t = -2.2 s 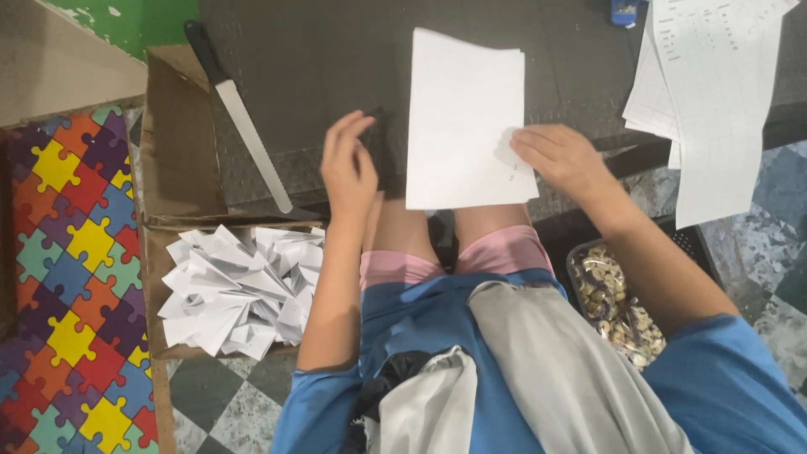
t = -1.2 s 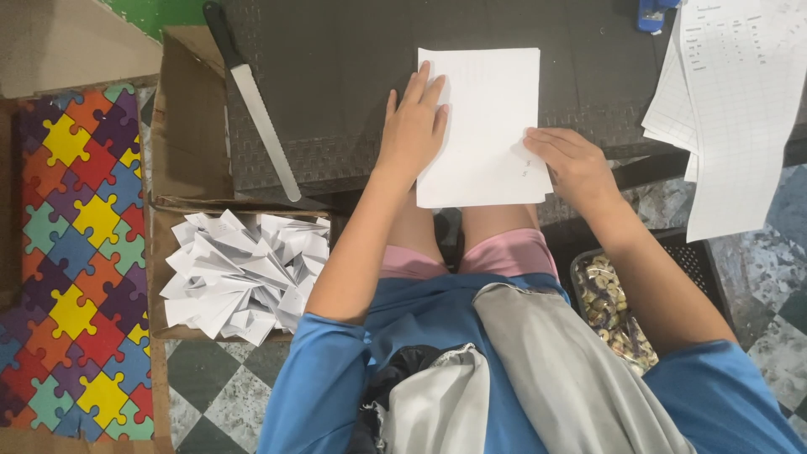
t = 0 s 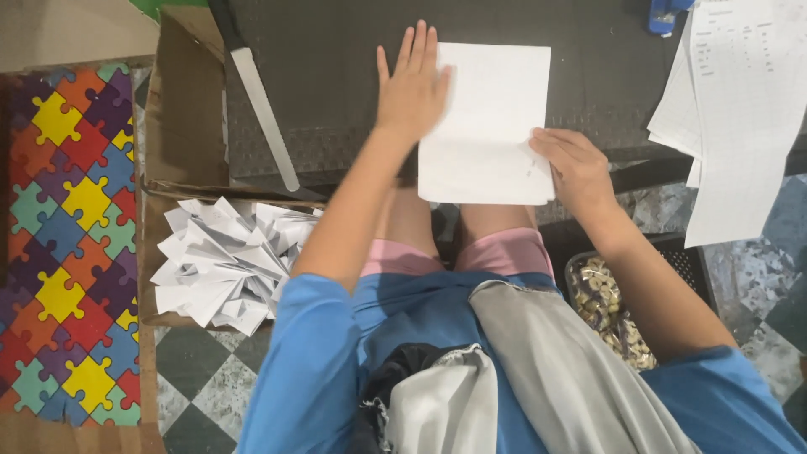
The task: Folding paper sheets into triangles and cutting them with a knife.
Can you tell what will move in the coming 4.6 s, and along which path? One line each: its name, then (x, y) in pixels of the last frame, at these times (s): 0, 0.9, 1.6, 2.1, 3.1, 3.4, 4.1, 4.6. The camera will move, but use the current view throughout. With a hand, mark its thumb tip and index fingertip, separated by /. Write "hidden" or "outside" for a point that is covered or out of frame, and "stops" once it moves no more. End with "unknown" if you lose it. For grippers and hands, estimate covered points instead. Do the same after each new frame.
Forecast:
white folded paper sheet: (485, 124) (488, 84) (482, 83) (483, 80) (480, 80) (482, 80) (481, 82) (483, 87)
left hand: (449, 68)/(433, 28) (420, 97)/(415, 105) (444, 66)/(413, 103) (427, 51)/(413, 91) (412, 88)/(415, 67) (420, 102)/(439, 59) (421, 97)/(442, 67) (435, 101)/(443, 65)
right hand: (538, 149)/(532, 143) (538, 101)/(554, 94) (540, 94)/(533, 72) (539, 89)/(533, 68) (543, 83)/(534, 64) (544, 83)/(535, 66) (545, 86)/(536, 67) (459, 152)/(485, 83)

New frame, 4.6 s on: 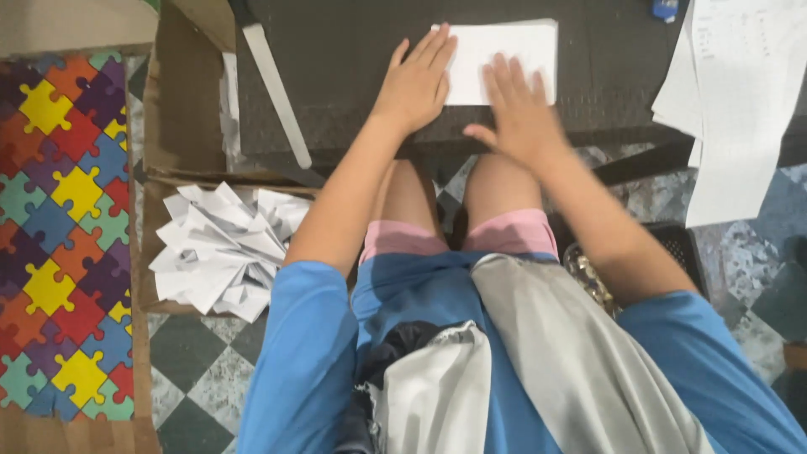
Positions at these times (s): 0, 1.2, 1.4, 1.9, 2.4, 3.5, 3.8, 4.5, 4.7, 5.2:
white folded paper sheet: (494, 63) (509, 121) (514, 112) (499, 156) (497, 178) (511, 103) (503, 105) (508, 68) (491, 83) (507, 83)
left hand: (447, 78)/(455, 42) (452, 61)/(451, 48) (468, 63)/(467, 51) (447, 110)/(443, 93) (440, 127)/(440, 119) (453, 84)/(451, 111) (444, 87)/(443, 101) (471, 80)/(462, 36) (475, 80)/(457, 32) (455, 74)/(457, 34)
right hand: (471, 128)/(497, 59) (543, 87)/(527, 102) (547, 94)/(533, 101) (571, 104)/(550, 106) (572, 114)/(541, 135) (584, 53)/(561, 88) (570, 30)/(580, 81) outside (500, 37)/(492, 41) (478, 89)/(470, 82)

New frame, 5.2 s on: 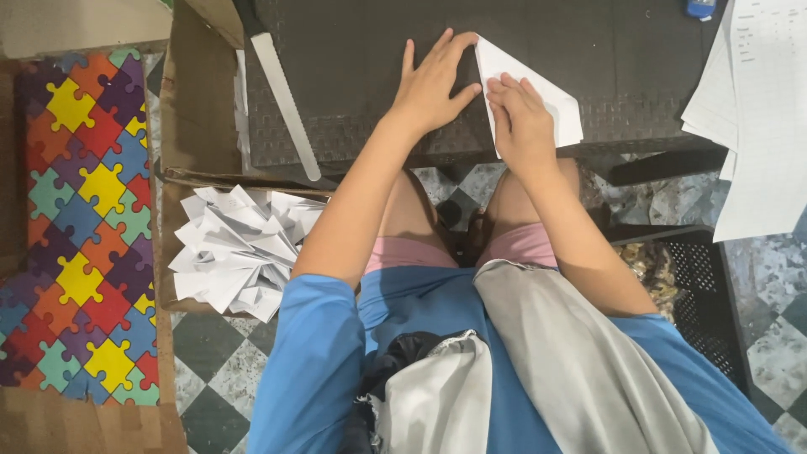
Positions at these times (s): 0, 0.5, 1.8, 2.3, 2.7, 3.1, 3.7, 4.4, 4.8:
white folded paper sheet: (530, 96) (531, 95) (532, 91) (532, 91) (536, 92) (537, 94) (520, 105) (510, 144) (525, 105)
long serrated knife with black handle: (275, 74) (275, 74) (275, 74) (275, 74) (275, 74) (275, 74) (275, 74) (286, 74) (368, 90)
left hand: (474, 86)/(477, 45) (478, 82)/(481, 46) (468, 36)/(458, 26) (465, 38)/(460, 25) (485, 79)/(481, 38) (489, 78)/(484, 44) (490, 87)/(480, 39) (486, 95)/(485, 65) (486, 92)/(484, 51)
right hand: (498, 102)/(490, 94) (497, 101)/(491, 95) (501, 100)/(495, 92) (501, 101)/(493, 90) (496, 104)/(488, 89) (500, 112)/(492, 88) (513, 72)/(515, 83) (279, 29)/(278, 29) unknown

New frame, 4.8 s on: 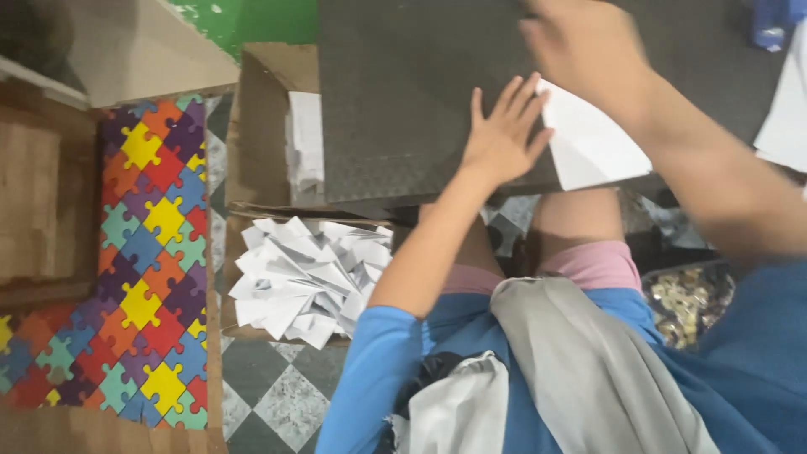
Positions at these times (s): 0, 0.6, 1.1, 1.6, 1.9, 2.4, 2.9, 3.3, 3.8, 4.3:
white folded paper sheet: (589, 141) (593, 142) (591, 143) (591, 139) (591, 138) (587, 128) (588, 129) (585, 126) (589, 138) (558, 152)
long serrated knife with black handle: (431, 132) (582, 156) (571, 159) (602, 159) (635, 164) (680, 143) (542, 177) (636, 142) (696, 62) (707, 47)
left hand: (550, 130)/(545, 92) (550, 129)/(537, 89) (551, 129)/(541, 89) (550, 129)/(541, 91) (552, 128)/(542, 93) (532, 153)/(516, 126) (527, 175)/(511, 141) (527, 174)/(509, 141) (525, 185)/(529, 151) (522, 149)/(511, 118)

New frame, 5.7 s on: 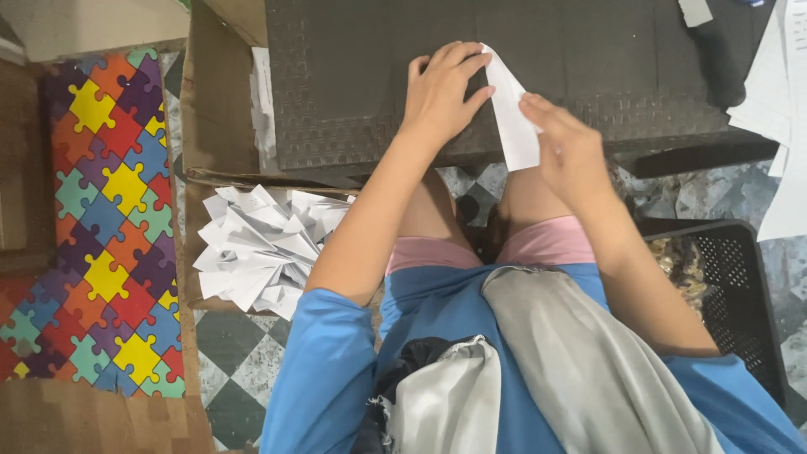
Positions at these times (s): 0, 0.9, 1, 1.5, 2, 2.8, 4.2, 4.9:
left hand: (488, 91)/(487, 60) (488, 90)/(489, 63) (488, 89)/(489, 66) (489, 92)/(486, 72) (483, 91)/(489, 65) (503, 86)/(490, 49) (513, 143)/(522, 174) (511, 147)/(491, 179)
right hand: (549, 133)/(520, 106) (549, 117)/(533, 99) (540, 123)/(529, 100) (522, 147)/(502, 128) (522, 148)/(500, 132) (511, 147)/(501, 131) (559, 140)/(505, 141) (551, 128)/(514, 114)

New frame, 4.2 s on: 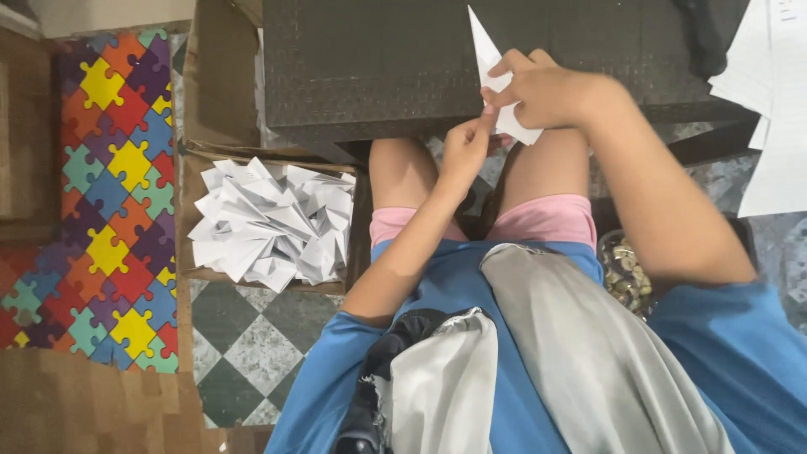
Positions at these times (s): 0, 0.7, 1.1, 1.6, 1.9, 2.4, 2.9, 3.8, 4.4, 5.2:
white folded paper sheet: (498, 86) (506, 92) (501, 93) (489, 100) (485, 95) (477, 100) (490, 96) (469, 110) (438, 124) (485, 97)
long serrated knife with black handle: (694, 5) (694, 5) outside (556, 70) (498, 125) (510, 111) (537, 141) (522, 121) (546, 104) (549, 118)
left hand: (493, 107)/(502, 141) (491, 112)/(471, 144) (487, 113)/(467, 146) (470, 121)/(470, 150) (467, 120)/(471, 146) (458, 119)/(457, 149) (472, 118)/(467, 147) (453, 134)/(455, 156) (419, 149)/(428, 160) (468, 118)/(470, 155)
right hand: (537, 106)/(487, 109) (531, 95)/(497, 82) (690, 26)/outside (547, 184)/(566, 189) (527, 164)/(548, 167) (537, 151)/(552, 143) (567, 167)/(580, 170) (565, 139)/(570, 149) (553, 134)/(564, 148) (592, 130)/(600, 153)

